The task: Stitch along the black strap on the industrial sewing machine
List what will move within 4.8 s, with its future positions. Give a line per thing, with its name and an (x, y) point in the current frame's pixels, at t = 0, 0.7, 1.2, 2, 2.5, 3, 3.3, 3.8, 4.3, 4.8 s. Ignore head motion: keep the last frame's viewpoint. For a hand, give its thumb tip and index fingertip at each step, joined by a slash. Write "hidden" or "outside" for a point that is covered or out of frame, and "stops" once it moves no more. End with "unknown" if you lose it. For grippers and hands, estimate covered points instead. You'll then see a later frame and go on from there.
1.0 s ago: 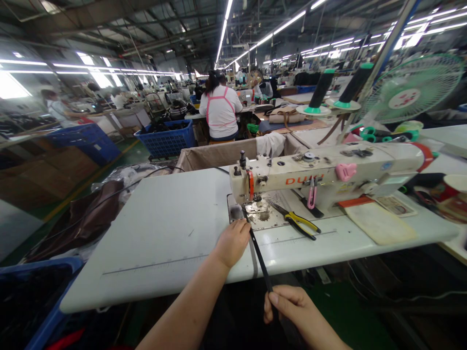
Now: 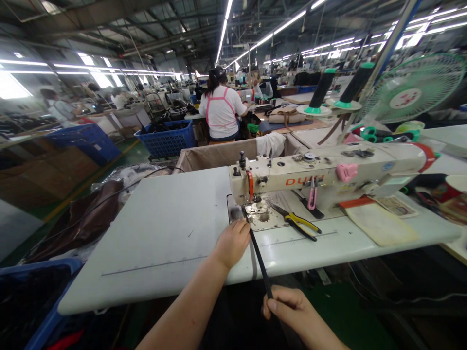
right hand: (265, 299)/(266, 320) (267, 290)/(264, 311) (267, 295)/(266, 318) (265, 295)/(265, 318) (266, 295)/(264, 312) (268, 300)/(265, 314) (268, 311)/(267, 333) (272, 315)/(267, 339) (267, 311)/(263, 331) (266, 296)/(259, 309)

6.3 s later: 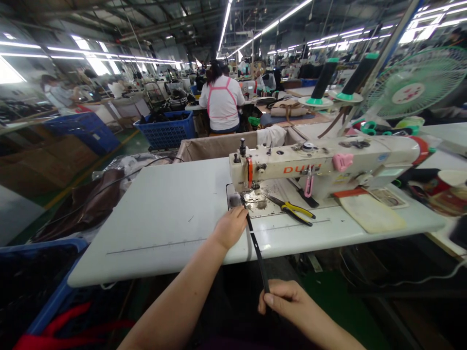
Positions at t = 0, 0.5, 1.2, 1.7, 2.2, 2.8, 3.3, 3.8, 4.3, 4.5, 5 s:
black strap: (258, 251) (257, 247) (257, 244) (256, 242) (251, 238) (249, 240) (251, 232) stops
right hand: (261, 292)/(260, 315) (261, 287)/(261, 311) (259, 280)/(261, 306) (268, 257)/(264, 268) (295, 216)/(299, 204) (262, 242)/(261, 234) (249, 235)/(248, 232) (252, 243)/(248, 247) (256, 255)/(254, 269) (257, 255)/(256, 271) (252, 256)/(251, 261)

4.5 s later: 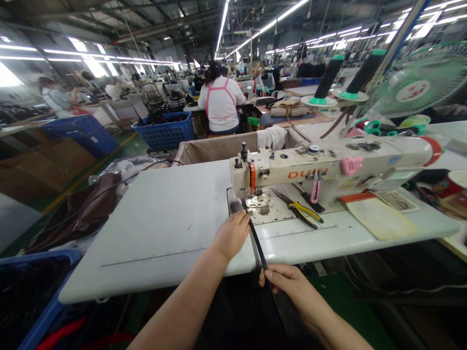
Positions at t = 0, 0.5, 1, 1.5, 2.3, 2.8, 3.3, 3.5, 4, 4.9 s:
black strap: (258, 246) (257, 243) (257, 248) (262, 260) (260, 254) stops
right hand: (262, 268)/(261, 285) (256, 269)/(255, 273) unknown

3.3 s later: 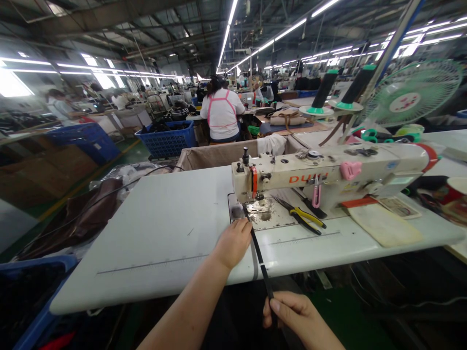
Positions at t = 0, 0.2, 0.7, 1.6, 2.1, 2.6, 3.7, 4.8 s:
right hand: (267, 298)/(264, 320) (268, 299)/(265, 322) (269, 300)/(267, 325) (268, 303)/(266, 329) (266, 300)/(266, 313) (267, 288)/(263, 311) (267, 296)/(266, 320) unknown

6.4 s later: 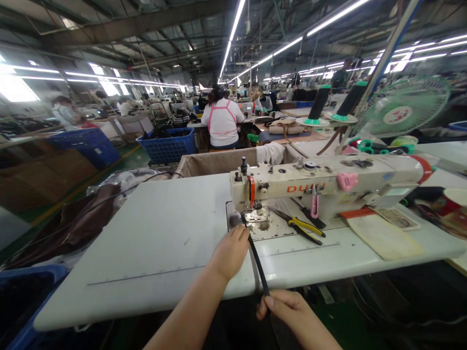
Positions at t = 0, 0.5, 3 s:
right hand: (262, 294)/(261, 318) (261, 287)/(258, 306) unknown

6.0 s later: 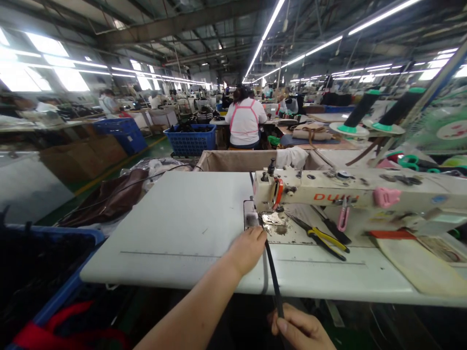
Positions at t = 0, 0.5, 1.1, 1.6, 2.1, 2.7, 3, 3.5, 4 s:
right hand: (275, 316)/(274, 336) (276, 296)/(269, 305) (275, 310)/(273, 338) (275, 310)/(273, 341) (277, 311)/(275, 344) (275, 312)/(270, 324) (279, 304)/(270, 320) (279, 313)/(274, 337) (278, 315)/(273, 340)

